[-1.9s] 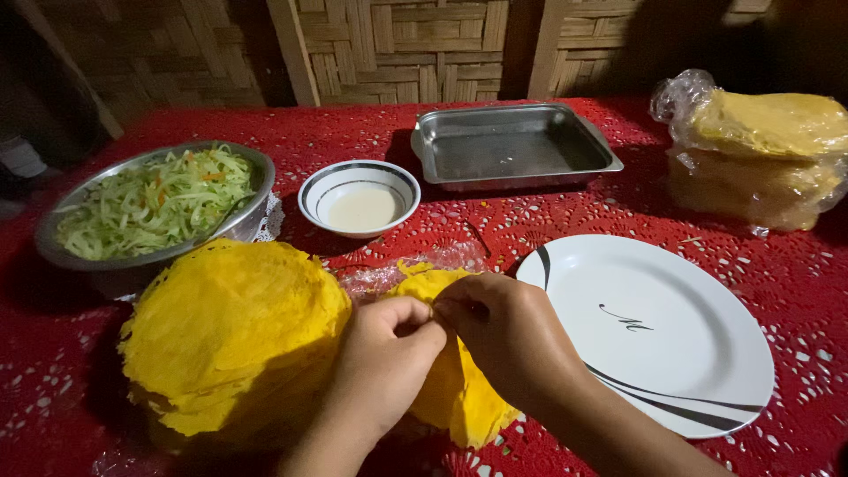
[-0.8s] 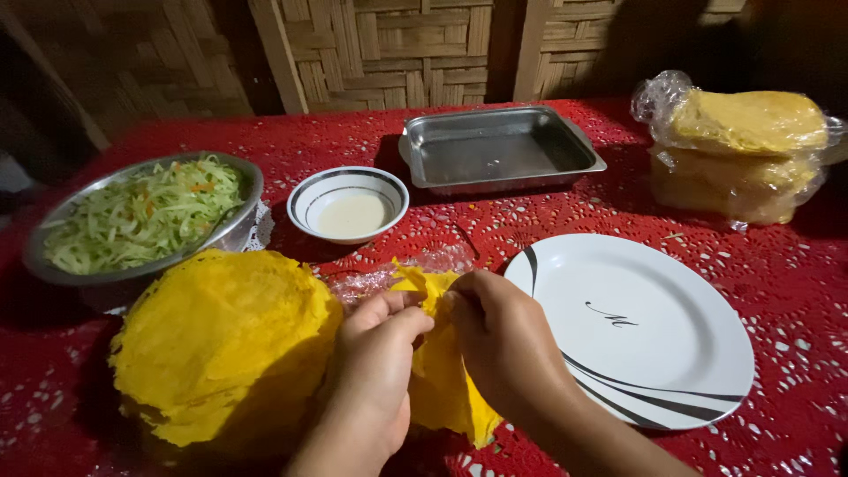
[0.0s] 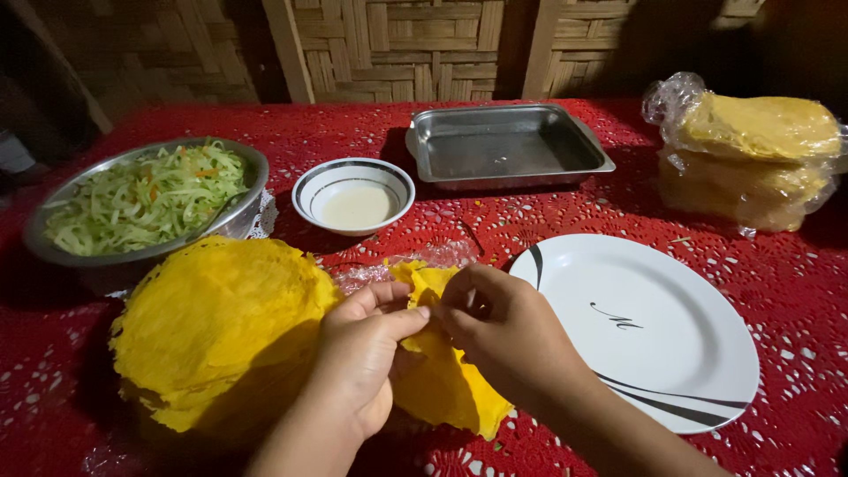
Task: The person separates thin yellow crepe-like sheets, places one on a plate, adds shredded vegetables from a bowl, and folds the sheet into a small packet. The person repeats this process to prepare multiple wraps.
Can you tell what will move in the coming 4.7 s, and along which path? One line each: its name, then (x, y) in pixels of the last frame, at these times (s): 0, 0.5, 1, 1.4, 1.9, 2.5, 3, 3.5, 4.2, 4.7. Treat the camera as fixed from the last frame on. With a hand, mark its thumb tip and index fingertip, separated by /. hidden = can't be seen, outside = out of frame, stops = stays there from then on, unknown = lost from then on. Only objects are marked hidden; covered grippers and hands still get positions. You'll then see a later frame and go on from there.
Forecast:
thin yellow crepe sheet: (431, 351) (417, 361) (414, 358) (413, 358) (412, 360) (410, 358) (400, 332) (429, 251) (470, 279) (471, 293)
thin yellow crepe sheet: (457, 374) (448, 385) (445, 384) (444, 385) (442, 382) (443, 381) (436, 358) (449, 223) (489, 286) (490, 300)
left hand: (422, 312)/(416, 291) (391, 311)/(400, 289) (391, 315)/(397, 291) (390, 311)/(397, 294) (392, 320)/(393, 299) (379, 319)/(388, 306) (383, 303)/(390, 289) (422, 226)/(406, 216) (491, 242)/(475, 242) (455, 249)/(445, 251)
right hand: (439, 312)/(448, 316) (433, 354)/(419, 335) (426, 351)/(415, 321) (427, 355)/(421, 337) (436, 342)/(433, 334) (427, 341)/(414, 329) (402, 361)/(418, 318) (474, 201)/(480, 153) (504, 225)/(474, 240) (498, 249)/(467, 254)

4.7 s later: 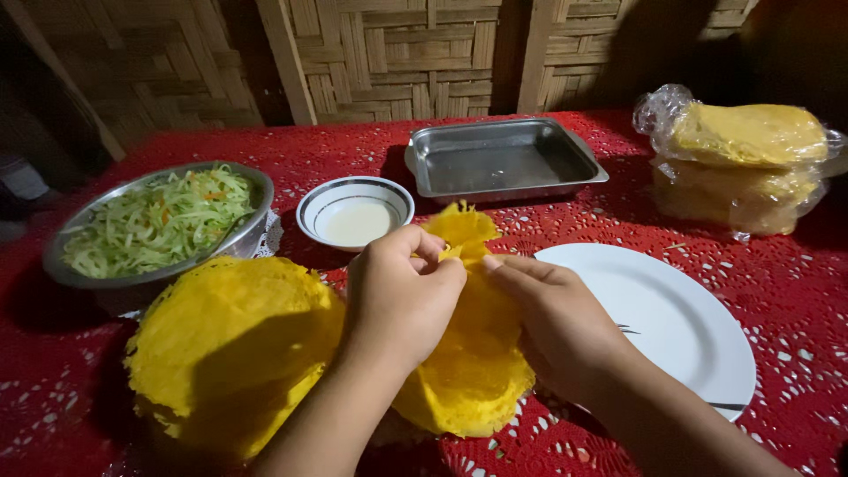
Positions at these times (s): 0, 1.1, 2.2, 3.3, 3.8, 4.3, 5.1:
thin yellow crepe sheet: (466, 305) (466, 332) (463, 324) (444, 317) (458, 314) (433, 299) (432, 317)
thin yellow crepe sheet: (485, 311) (479, 338) (477, 336) (466, 324) (478, 321) (477, 306) (489, 310)
left hand: (449, 263)/(440, 265) (451, 258)/(442, 238) (443, 271)/(442, 260) (449, 254)/(431, 256) (449, 269)/(429, 279) (423, 249)/(408, 254) (442, 265)/(423, 263)
right hand: (490, 262)/(462, 267) (484, 282)/(487, 282) (474, 259)/(471, 278) (459, 273)/(461, 292) (470, 258)/(465, 263) (490, 261)/(478, 263) (486, 271)/(467, 258)

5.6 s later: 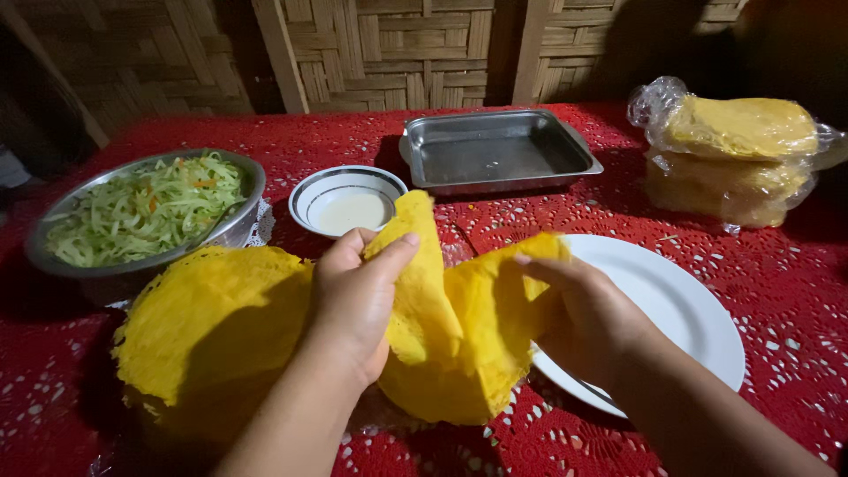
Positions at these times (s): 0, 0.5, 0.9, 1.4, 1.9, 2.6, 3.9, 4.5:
thin yellow crepe sheet: (416, 291) (378, 297) (367, 311) (298, 288) (222, 291) (226, 310) stops
thin yellow crepe sheet: (501, 305) (494, 305) (498, 316) (513, 317) (480, 318) (459, 307) (414, 246) (434, 254)
left hand: (408, 236)/(406, 235) (341, 253)/(336, 249) (321, 266)/(296, 224) (296, 255)/(300, 241) (219, 316)/(204, 283) (313, 280)/(297, 234) (383, 218)/(403, 213) (410, 242)/(418, 195)
right hand: (526, 262)/(509, 261) (533, 294)/(563, 273) (539, 298)/(545, 274) (547, 311)/(549, 281) (510, 285)/(507, 257) (468, 283)/(467, 202) (462, 262)/(461, 231) (460, 263)/(446, 235)

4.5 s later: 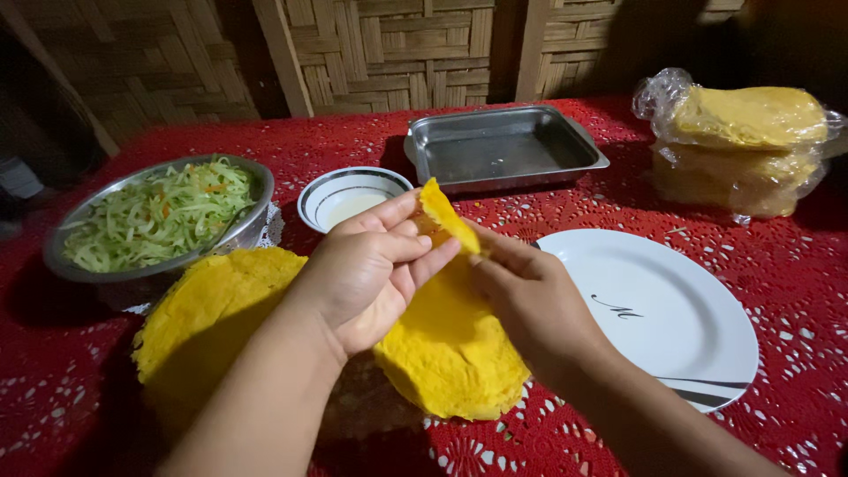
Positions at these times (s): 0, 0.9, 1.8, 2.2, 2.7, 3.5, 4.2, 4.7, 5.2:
thin yellow crepe sheet: (444, 252) (321, 296) (203, 300) (249, 302) (249, 318) stops
thin yellow crepe sheet: (450, 355) (450, 355) (450, 355) (450, 355) (451, 331) (443, 307) (432, 265) (435, 256) (432, 257)
thin yellow crepe sheet: hidden hidden hidden hidden hidden (442, 332) (466, 306) stops
clear plastic wrap sheet: (364, 391) (364, 391) (364, 391) (364, 391) (364, 391) (364, 391) (471, 363) (464, 348) (466, 347)
left hand: (420, 241)/(427, 194) (284, 267)/(290, 251) (195, 320)/(186, 278) (220, 317)/(208, 278) (440, 375)/(434, 334) (418, 347)/(393, 324) (464, 287)/(442, 281) (453, 263)/(450, 270) (437, 254)/(451, 260)
right hand: (470, 261)/(455, 233) (395, 278)/(407, 222) (265, 333)/(282, 248) (379, 324)/(382, 266) (483, 411)/(464, 345) (478, 332)/(476, 333) (490, 262)/(471, 269) (483, 261)/(466, 264) (461, 275)/(455, 263)

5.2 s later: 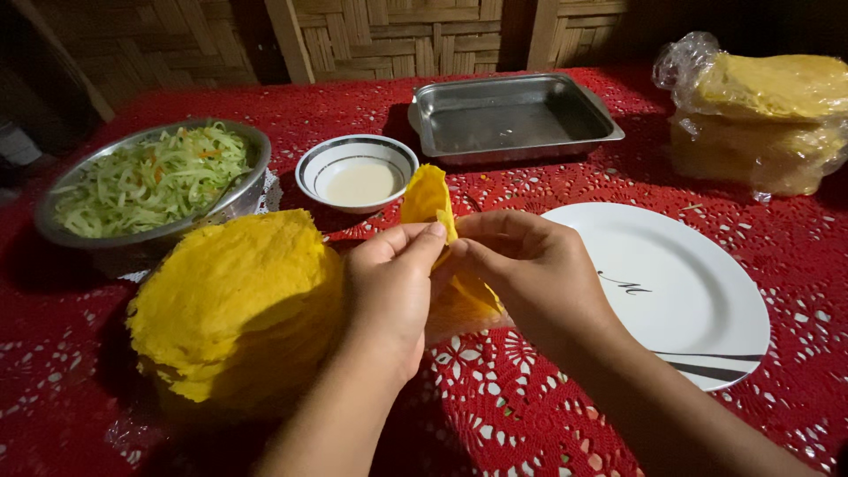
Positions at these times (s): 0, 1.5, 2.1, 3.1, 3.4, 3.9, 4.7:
thin yellow crepe sheet: (431, 225) (452, 249) (448, 259) (457, 275) (462, 282) (459, 288) (456, 273)
thin yellow crepe sheet: (464, 278) (467, 291) (473, 293) (478, 300) (481, 304) (480, 308) (477, 302)
clear plastic wrap sheet: (464, 321) (487, 344) (493, 346) (502, 354) (503, 361) (505, 365) (505, 357)
left hand: (437, 223)/(452, 231) (463, 233)/(454, 240) (441, 231)/(445, 238) (454, 247)/(459, 255) (455, 248)/(457, 255) (466, 231)/(447, 251) (444, 237)/(424, 240)
right hand: (461, 246)/(456, 233) (490, 235)/(473, 236) (480, 237)/(469, 236) (488, 252)/(487, 251) (471, 233)/(478, 252) (475, 243)/(472, 254) (468, 232)/(462, 246)

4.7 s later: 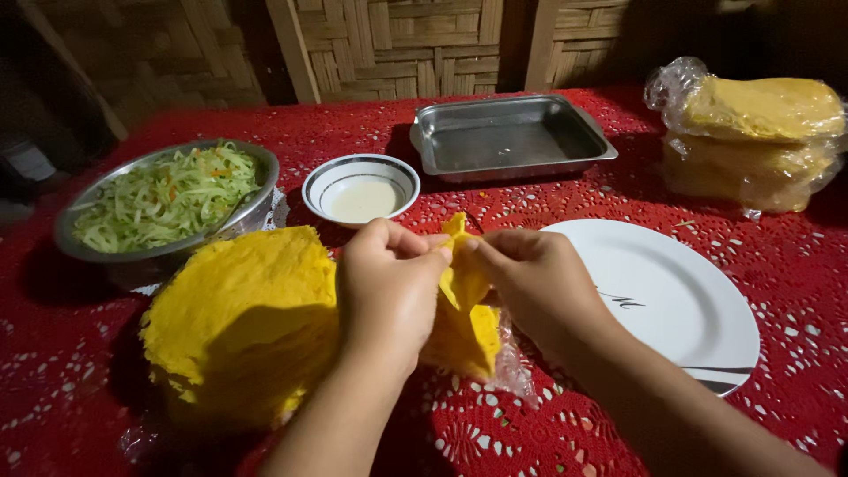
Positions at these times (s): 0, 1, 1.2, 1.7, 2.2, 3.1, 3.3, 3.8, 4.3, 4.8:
thin yellow crepe sheet: (457, 285) (423, 277) (431, 295) (445, 295) (445, 275) (379, 265) (376, 261) (367, 268) (311, 269) (255, 237)
thin yellow crepe sheet: (477, 311) (465, 286) (471, 289) (481, 283) (506, 242) (507, 269) (514, 275) (526, 272) (533, 284) (531, 237)
clear plastic wrap sheet: (504, 364) (471, 378) (474, 376) (487, 370) (464, 351) (425, 326) (428, 323) (419, 310) (418, 300) (403, 275)
left hand: (445, 250)/(426, 252) (425, 241)/(411, 246) (443, 253)/(428, 250) (457, 233)/(438, 221) (407, 230)/(407, 230) (335, 237)/(327, 236) (328, 233)/(319, 233) (307, 232)/(299, 233) (286, 202)/(282, 184) (231, 184)/(217, 144)
right hand: (468, 245)/(462, 258) (479, 240)/(465, 245) (464, 241)/(460, 257) (475, 234)/(452, 241) (536, 217)/(513, 223) (551, 260)/(537, 258) (573, 264)/(558, 260) (581, 257)/(548, 264) (571, 264)/(559, 264) (552, 230)/(556, 173)

